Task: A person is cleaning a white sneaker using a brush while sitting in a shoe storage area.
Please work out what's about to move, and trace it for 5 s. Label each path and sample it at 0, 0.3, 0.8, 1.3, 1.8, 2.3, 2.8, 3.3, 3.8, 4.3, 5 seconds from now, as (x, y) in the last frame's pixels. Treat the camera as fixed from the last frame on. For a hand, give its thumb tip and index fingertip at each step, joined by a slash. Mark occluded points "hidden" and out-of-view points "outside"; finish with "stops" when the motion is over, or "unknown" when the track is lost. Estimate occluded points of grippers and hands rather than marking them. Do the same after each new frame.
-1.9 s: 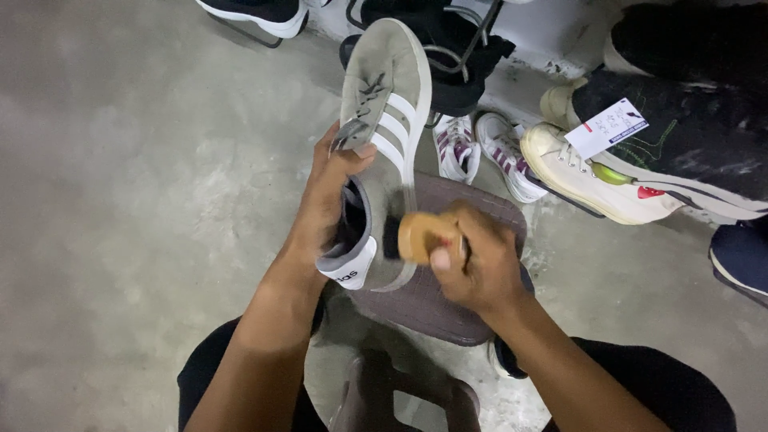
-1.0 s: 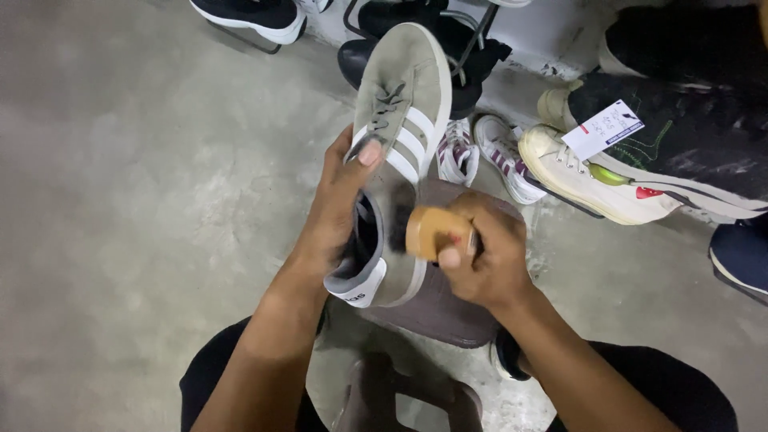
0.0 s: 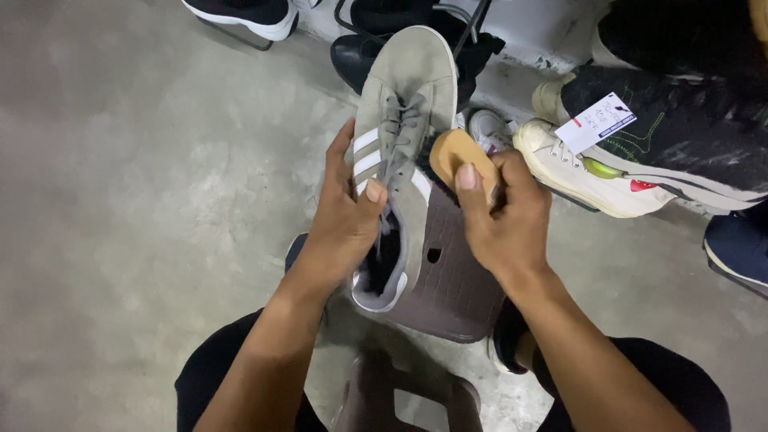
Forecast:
grey sneaker with white stripes: (400, 168) (406, 167) (414, 178) (414, 184) (413, 189) (411, 179) (398, 168) (410, 180) (409, 192) (407, 190) (420, 204)
wooden shoe brush: (462, 166) (482, 154) (473, 163) (464, 174) (498, 144) (461, 190) (484, 161) (467, 171) (475, 212) (498, 159) (511, 154)
left hand: (381, 180)/(354, 119) (414, 197)/(358, 118) (422, 210)/(366, 121) (422, 215)/(376, 125) (418, 220)/(377, 127) (414, 201)/(372, 123) (401, 179)/(357, 121) (402, 189)/(391, 150) (357, 184)/(378, 178) (384, 188)/(410, 184) (420, 245)/(383, 151)
right hand: (470, 177)/(476, 187) (482, 164)/(497, 184) (472, 165)/(494, 181) (460, 177)/(491, 175) (487, 148)/(514, 166) (464, 185)/(483, 186) (482, 170)/(499, 192) (477, 183)/(485, 187) (475, 221)/(494, 199) (492, 176)/(518, 172) (496, 173)/(527, 168)

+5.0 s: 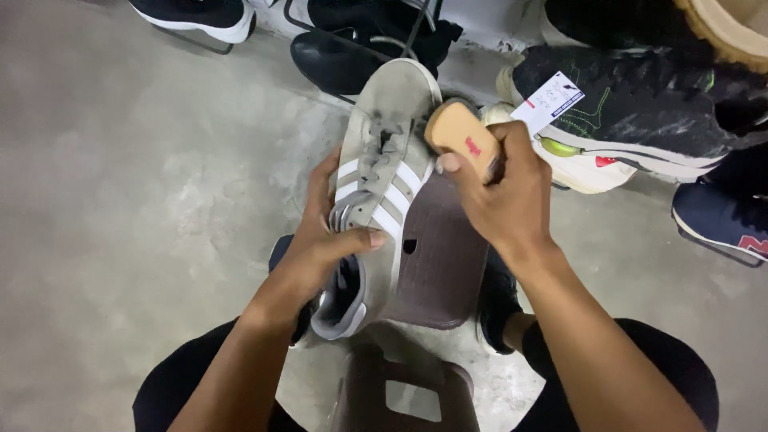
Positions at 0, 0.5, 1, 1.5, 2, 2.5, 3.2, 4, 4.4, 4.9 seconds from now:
grey sneaker with white stripes: (378, 198) (386, 200) (386, 204) (380, 212) (384, 206) (348, 189) (318, 191) (272, 189) (263, 192) (265, 182)
wooden shoe brush: (463, 142) (443, 167) (476, 131) (466, 134) (439, 153) (396, 243) (405, 211) (373, 213) (364, 216) (366, 210)
left hand: (378, 239)/(339, 149) (389, 247)/(341, 141) (394, 259)/(349, 144) (385, 258)/(342, 149) (390, 253)/(342, 147) (318, 193)/(339, 188) (304, 195)/(311, 197) (282, 162)/(246, 200) (280, 166)/(238, 209) (295, 171)/(218, 186)
right hand: (450, 161)/(481, 154) (431, 174)/(470, 157) (457, 150)/(495, 136) (448, 149)/(493, 127) (435, 154)/(478, 132) (390, 286)/(401, 207) (390, 234)/(401, 193) (364, 230)/(369, 185) (358, 232)/(359, 187) (360, 210)/(353, 167)

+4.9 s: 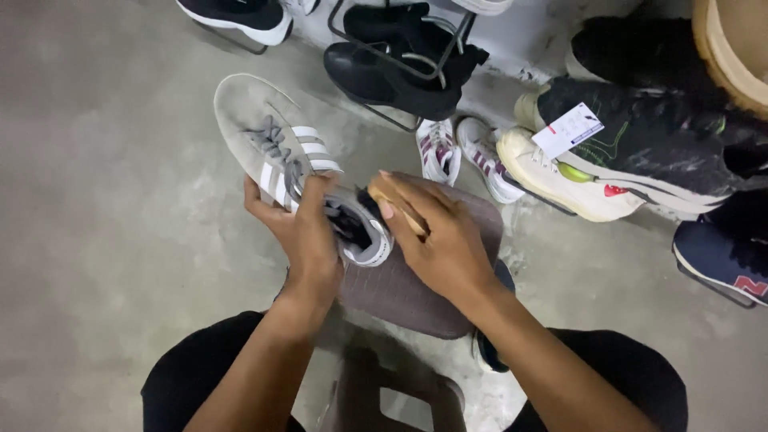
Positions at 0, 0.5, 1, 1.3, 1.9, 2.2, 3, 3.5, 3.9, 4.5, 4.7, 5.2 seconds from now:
grey sneaker with white stripes: (300, 170) (300, 177) (292, 182) (304, 185) (313, 180) (349, 194) (370, 214) (376, 216) (392, 220) (396, 224) (401, 229) (406, 231)
wooden shoe brush: (395, 205) (400, 201) (397, 213) (373, 254) (380, 276) (417, 213) (435, 210) (443, 204) (479, 174) (463, 160) (471, 157) (485, 171)
left hand: (334, 162)/(252, 170) (306, 157)/(250, 182) (293, 160)/(269, 189) (300, 160)/(291, 186) (303, 164)/(298, 183) (311, 201)/(331, 195) (338, 217)/(359, 209) (362, 235)/(373, 216) (383, 263)/(372, 173) (406, 271)/(375, 165) (407, 277)/(378, 172) (404, 272)/(384, 177)
right hand: (389, 205)/(387, 164) (393, 210)/(395, 167) (387, 229)/(397, 192) (363, 286)/(373, 234) (380, 304)/(371, 272) (417, 247)/(410, 207) (425, 241)/(427, 190) (438, 230)/(441, 183) (486, 198)/(498, 147) (455, 180)/(458, 144) (455, 180)/(459, 146) (492, 195)/(495, 147)

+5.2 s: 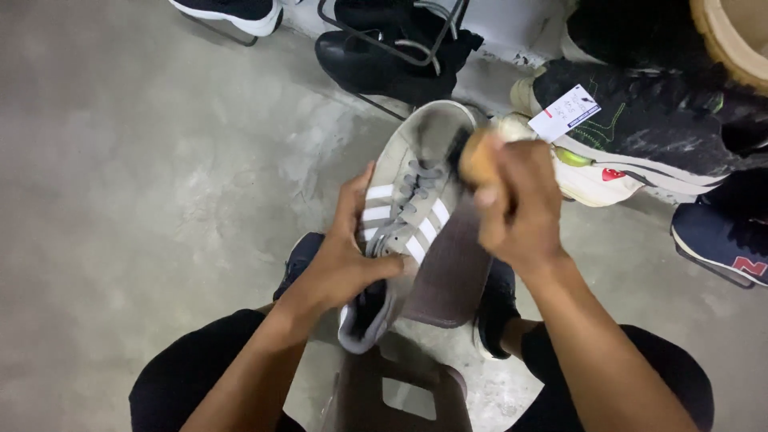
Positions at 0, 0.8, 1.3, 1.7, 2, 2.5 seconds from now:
grey sneaker with white stripes: (402, 222) (400, 219) (389, 210) (401, 234) (422, 247) (402, 223)
wooden shoe brush: (480, 160) (487, 177) (471, 183) (546, 135) (533, 134) (495, 131)
left hand: (402, 264)/(379, 170) (389, 246)/(395, 182) (368, 214)/(387, 177) (382, 267)/(388, 170) (414, 300)/(407, 177) (388, 278)/(394, 179)
right hand: (487, 184)/(490, 135) (489, 207)/(491, 155) (470, 204)/(464, 156) (549, 166)/(556, 105) (531, 151)/(539, 103) (500, 127)/(497, 103)

